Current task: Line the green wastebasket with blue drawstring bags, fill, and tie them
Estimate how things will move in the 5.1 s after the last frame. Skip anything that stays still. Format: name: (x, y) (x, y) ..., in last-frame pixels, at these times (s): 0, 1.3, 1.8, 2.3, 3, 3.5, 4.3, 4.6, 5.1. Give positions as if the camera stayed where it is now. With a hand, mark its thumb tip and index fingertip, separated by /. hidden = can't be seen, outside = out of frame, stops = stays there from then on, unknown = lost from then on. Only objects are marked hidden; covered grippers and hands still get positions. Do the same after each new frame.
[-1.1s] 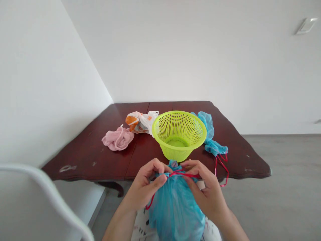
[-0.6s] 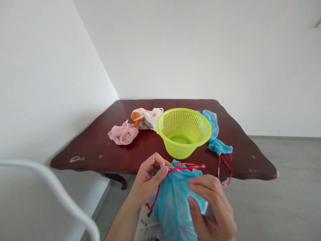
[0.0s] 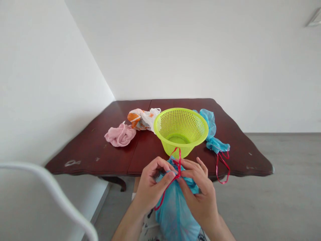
blue plastic bag with red drawstring: (177, 204) (180, 208) (179, 206) (180, 204) (178, 208) (179, 211) stops
left hand: (174, 171)/(168, 175) (178, 177)/(180, 178) (174, 173)/(177, 174) (177, 173)/(182, 171) (181, 184)/(179, 181) (182, 184)/(178, 186) (180, 186)/(178, 191) (177, 186)/(179, 184) (175, 186)/(175, 186)
right hand: (180, 176)/(178, 178) (186, 178)/(181, 179) (186, 180)/(183, 180) (186, 176)/(186, 174) (185, 183)/(183, 185) (185, 184)/(185, 186) (186, 183)/(184, 186) (185, 186)/(182, 186) (181, 183)/(178, 187)

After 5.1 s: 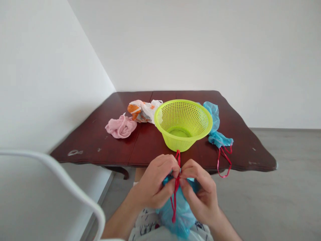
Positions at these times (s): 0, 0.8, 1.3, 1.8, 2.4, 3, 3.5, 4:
blue plastic bag with red drawstring: (179, 208) (175, 213) (177, 212) (176, 215) (176, 212) (177, 206) (176, 198) (180, 206)
left hand: (175, 180)/(175, 181) (175, 184)/(178, 187) (174, 180)/(177, 182) (182, 188)/(179, 183) (180, 191)/(178, 186) (173, 190)/(174, 188) (146, 184)/(146, 182) unknown
right hand: (182, 179)/(179, 183) (185, 177)/(182, 184) (183, 177)/(182, 180) (183, 172)/(182, 178) (182, 184)/(185, 185) (195, 159)/(198, 164) (238, 166)/(221, 158) (199, 212)/(206, 221)

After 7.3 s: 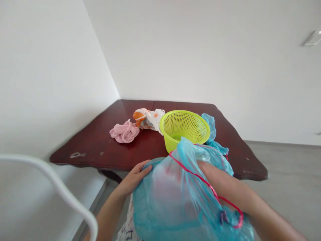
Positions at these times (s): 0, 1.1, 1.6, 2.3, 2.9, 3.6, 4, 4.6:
blue plastic bag with red drawstring: (183, 197) (135, 144) (124, 155) (120, 151) (84, 194) (100, 180) (117, 210) (119, 192)
white and orange plastic bag with pink contents: (168, 184) (168, 90) (158, 106) (166, 115) stops
left hand: (154, 168)/(157, 166) (104, 156)/(104, 159) (92, 169)/(91, 168) (86, 172)/(88, 163) (57, 212)/(79, 213) (59, 146)/(95, 143) (149, 142)/(156, 124) (125, 166)/(127, 175)
right hand: (184, 196)/(166, 174) (169, 90)/(157, 78) (158, 108)/(155, 95) (152, 110)/(147, 105) (94, 193)/(92, 149) (141, 164)/(133, 155) (133, 211)/(132, 206) (146, 205)/(142, 203)

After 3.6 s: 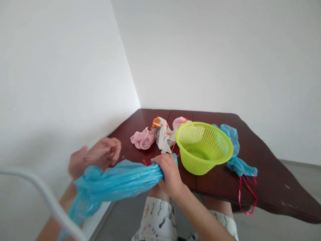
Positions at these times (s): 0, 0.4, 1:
blue plastic bag with red drawstring: (123, 182) (134, 214) (136, 196)
left hand: (101, 149)/(122, 148) (164, 150)/(171, 134) (144, 172)/(145, 181)
right hand: (157, 172)/(150, 163) (148, 219)/(147, 213) (159, 217)/(156, 213)

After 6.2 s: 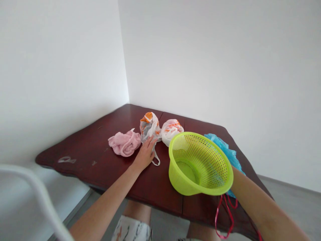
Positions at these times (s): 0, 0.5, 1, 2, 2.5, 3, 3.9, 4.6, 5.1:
blue plastic bag with red drawstring: hidden hidden (233, 168) (265, 209) stops
blue plastic bag with red drawstring: hidden hidden hidden hidden (222, 125) (229, 111) (231, 135) (223, 152) (224, 184)
left hand: (151, 151)/(158, 139) (155, 151)/(160, 142) (158, 151)/(156, 150) (152, 148)/(152, 149) (153, 149)/(154, 149) (177, 127)/(181, 113) (211, 99)/(203, 97) (203, 127)/(200, 122) (219, 128)/(219, 124)

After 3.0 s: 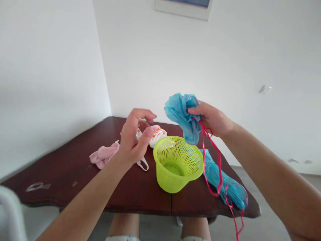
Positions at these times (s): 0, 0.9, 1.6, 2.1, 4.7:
blue plastic bag with red drawstring: (184, 116) (191, 132) (191, 145) (193, 168) (177, 154)
left hand: (150, 130)/(154, 121) (175, 109)/(171, 108) (174, 129)/(173, 126) (185, 128)/(186, 125) (155, 141)/(151, 143)
right hand: (185, 107)/(182, 110) (215, 110)/(217, 112) (220, 139)/(216, 138) (196, 162)/(199, 152) (196, 149)/(196, 149)

